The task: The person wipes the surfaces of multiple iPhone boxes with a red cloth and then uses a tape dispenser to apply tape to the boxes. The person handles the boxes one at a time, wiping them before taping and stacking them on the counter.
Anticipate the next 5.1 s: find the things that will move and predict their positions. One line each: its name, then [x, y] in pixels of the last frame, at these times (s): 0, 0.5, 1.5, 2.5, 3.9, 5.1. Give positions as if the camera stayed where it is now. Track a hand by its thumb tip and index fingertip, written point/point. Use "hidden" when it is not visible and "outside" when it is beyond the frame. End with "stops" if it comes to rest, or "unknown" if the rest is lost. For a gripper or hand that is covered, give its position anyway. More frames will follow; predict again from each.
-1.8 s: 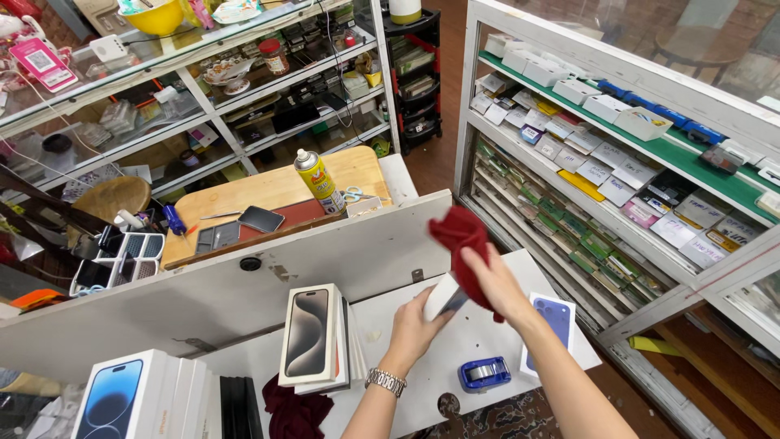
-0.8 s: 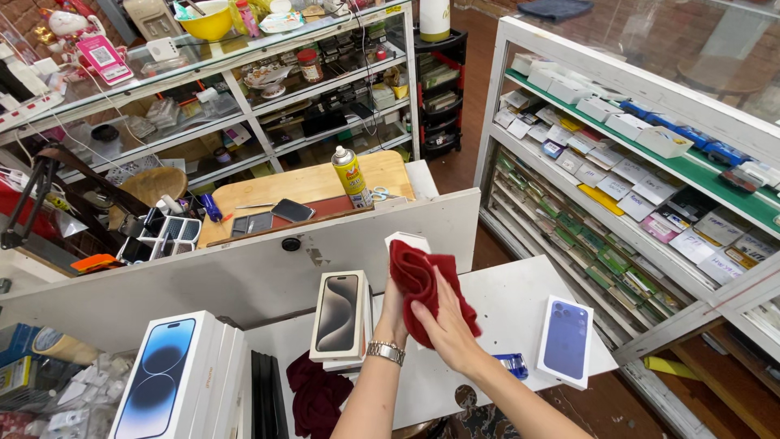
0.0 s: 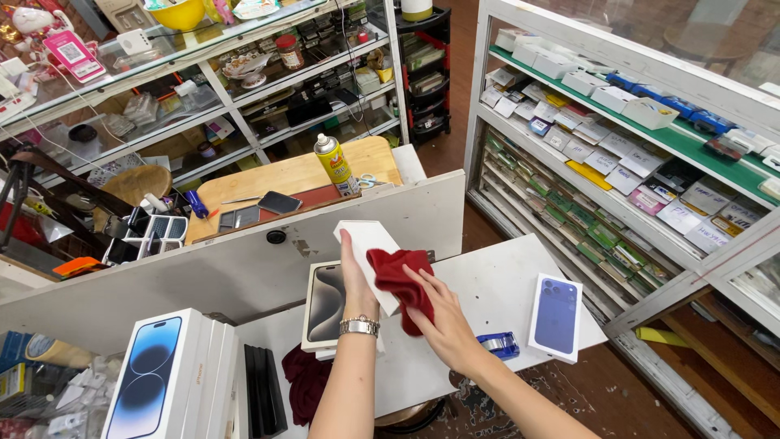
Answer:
red cloth: [402, 278] [425, 259] [345, 253] [615, 309] [430, 241] [418, 250]
iPhone box with light blue screen picture: [372, 259] [379, 269] [339, 302] [316, 298] stops
iPhone box with dark blue phone picture: [556, 316] [556, 316] [556, 316] [556, 316] [425, 277] [380, 259]
left hand: [343, 233]/[373, 230] [344, 262]/[373, 240] [318, 262]/[315, 258] [530, 301]/[510, 295] [432, 288]/[417, 270] [348, 246]/[343, 246]
right hand: [415, 316]/[410, 276] [422, 289]/[420, 260] [356, 248]/[352, 240] [610, 306]/[627, 299] [444, 234]/[440, 234] [438, 252]/[417, 248]

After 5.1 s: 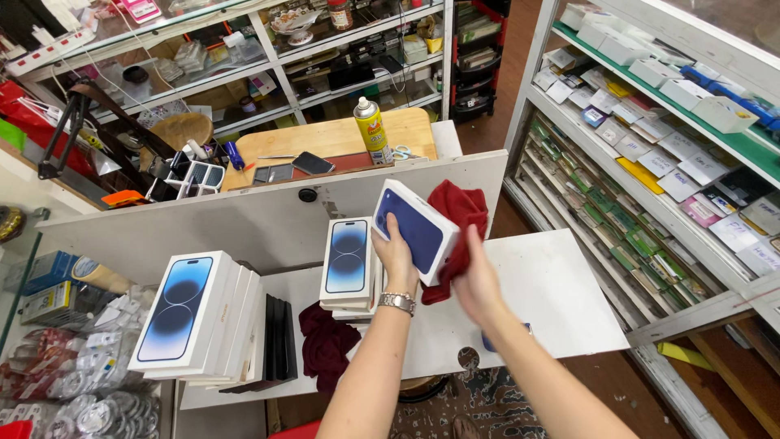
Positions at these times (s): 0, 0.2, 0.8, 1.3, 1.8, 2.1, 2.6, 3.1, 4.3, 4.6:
red cloth: [459, 226] [444, 272] [507, 243] stops
iPhone box with dark blue phone picture: [416, 230] [401, 224] [471, 292] [496, 316] [492, 310] [490, 310] [494, 312] [507, 288] [446, 228] [444, 232]
left hand: [385, 213]/[379, 213] [376, 213]/[371, 212] [456, 264]/[469, 282] [480, 284]/[499, 302] [476, 281]/[494, 298] [476, 280]/[493, 297] [479, 281]/[495, 297] [507, 280]/[497, 270] [444, 263]/[451, 234] [445, 267]/[451, 235]
right hand: [478, 230]/[455, 224] [449, 265]/[442, 261] [535, 313]/[532, 308] [524, 333]/[526, 328] [524, 330]/[532, 329] [535, 331]/[533, 329] [538, 330]/[536, 331] [573, 275]/[567, 276] [487, 245]/[481, 241] [483, 245]/[479, 243]

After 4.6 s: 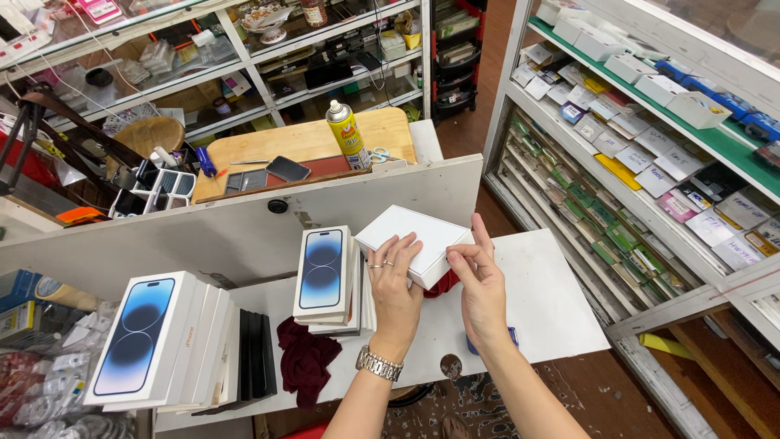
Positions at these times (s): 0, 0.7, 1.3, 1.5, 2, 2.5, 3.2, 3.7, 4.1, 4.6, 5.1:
red cloth: [442, 283] [442, 283] [442, 283] [442, 283] [442, 283] [442, 283] [442, 283] [463, 238] [456, 266] stops
iPhone box with dark blue phone picture: [412, 243] [418, 247] [425, 250] [429, 248] [507, 250] [521, 267] stops
blue tape dispenser: [492, 339] [492, 339] [492, 339] [492, 339] [492, 339] [492, 339] [418, 295] [414, 293] stops
left hand: [416, 278]/[420, 245] [404, 275]/[415, 244] [407, 279]/[423, 249] [419, 272]/[426, 246] [479, 267]/[464, 260] [496, 312]/[492, 297] [406, 290]/[418, 273] [412, 315]/[394, 273] [418, 318]/[397, 273] stops
right hand: [453, 255]/[449, 253] [454, 266]/[448, 252] [450, 273]/[443, 248] [451, 255]/[440, 245] [526, 269]/[532, 256] [523, 308]/[518, 302] [432, 304]/[427, 293] [444, 301]/[447, 297] [418, 298]/[427, 301] [428, 307]/[437, 303] [433, 319]/[443, 314]

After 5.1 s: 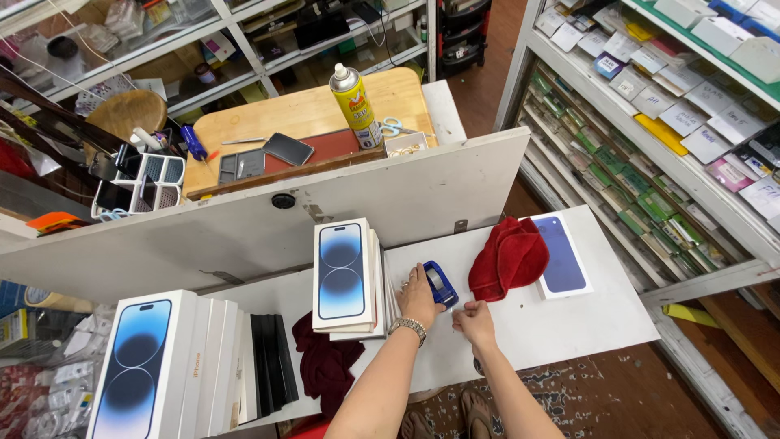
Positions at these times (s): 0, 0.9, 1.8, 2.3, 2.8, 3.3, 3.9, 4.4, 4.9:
iPhone box with light blue screen picture: [342, 272] [328, 258] [433, 281] [451, 311] [454, 311] [456, 312] [459, 326] [464, 323] [476, 325]
left hand: [442, 313]/[416, 263] [340, 244]/[315, 230] [438, 263]/[410, 232] [434, 258]/[409, 233] [438, 257]/[414, 232] [441, 260]/[419, 233] [446, 268]/[427, 238] [451, 273]/[429, 241] [461, 268]/[444, 236]
right hand: [456, 312]/[465, 306] [430, 259]/[428, 258] [452, 239]/[445, 241] [438, 229]/[432, 235] [438, 230]/[434, 230] [436, 234]/[435, 221] [449, 250]/[439, 237] [459, 248]/[453, 229] [460, 243]/[449, 223]

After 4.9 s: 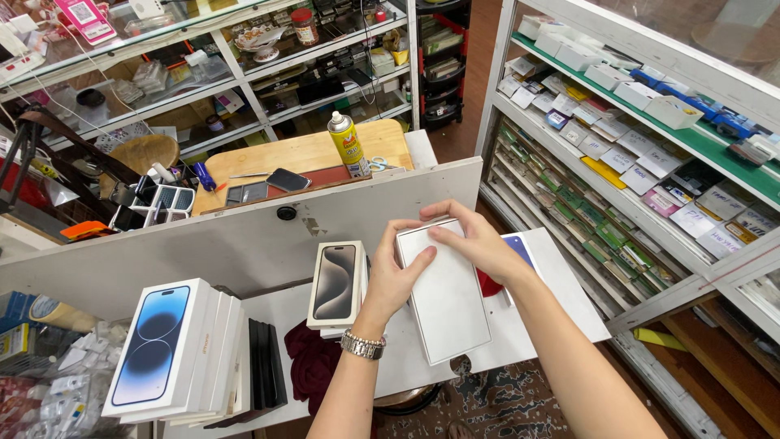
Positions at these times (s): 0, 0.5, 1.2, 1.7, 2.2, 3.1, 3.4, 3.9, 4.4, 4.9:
red cloth: [489, 283] [489, 283] [496, 251] [460, 264] [459, 277] stops
iPhone box with light blue screen picture: [444, 290] [454, 279] [544, 249] [514, 261] [519, 266] stops
iPhone box with grey titanium phone picture: [335, 283] [335, 283] [335, 283] [335, 283] [335, 283] [335, 283] [335, 283] [329, 285] [348, 265] [378, 274]
left hand: [432, 248]/[419, 225] [437, 240]/[426, 224] [499, 291]/[500, 277] [458, 294]/[461, 278] [410, 299]/[397, 270] [425, 321]/[402, 278] [425, 323]/[402, 279] [378, 270]/[346, 246] [316, 252]/[344, 241] [380, 256]/[369, 239]
right hand: [431, 230]/[424, 217] [464, 217]/[454, 198] [556, 268]/[565, 249] [526, 277]/[537, 250] [431, 299]/[433, 301] [435, 314]/[438, 323] [436, 317]/[434, 322] [438, 290]/[438, 292] [392, 241]/[386, 247] [409, 236]/[402, 237]

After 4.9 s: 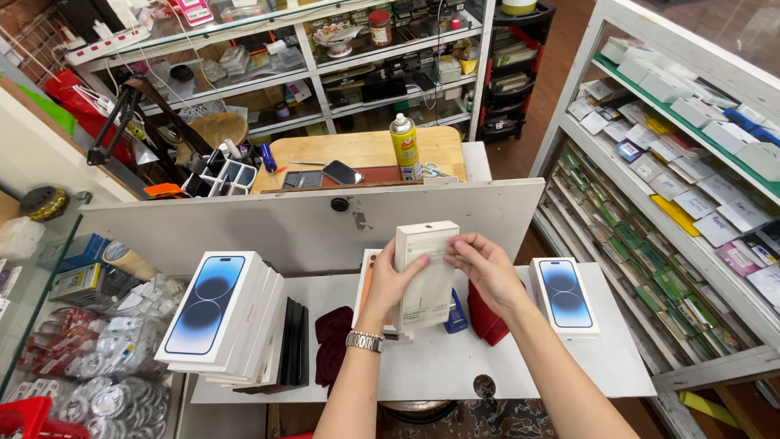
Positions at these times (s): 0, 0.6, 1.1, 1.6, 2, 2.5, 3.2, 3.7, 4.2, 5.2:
iPhone box with grey titanium phone picture: [425, 276] [430, 260] [429, 298] [440, 293] [440, 284] [427, 284] [412, 292] [419, 298] [431, 291] [429, 260]
white iPhone box inner tray: hidden hidden hidden hidden [460, 275] [485, 275] [468, 288] [432, 262] hidden hidden
left hand: [427, 258]/[418, 238] [414, 240]/[407, 235] [453, 268]/[411, 235] [461, 258]/[418, 235] [448, 243]/[405, 228] [402, 247]/[417, 228] [379, 258]/[409, 246] [384, 263]/[406, 243] [404, 261]/[433, 252] [437, 264]/[425, 243]
right hand: [461, 243]/[452, 242] [480, 232]/[483, 223] [480, 266]/[455, 266] [469, 259]/[438, 253] [478, 245]/[448, 240] [536, 237]/[479, 229] [506, 244]/[463, 242] [410, 265]/[455, 238] [443, 254]/[477, 239] [450, 254]/[452, 244]

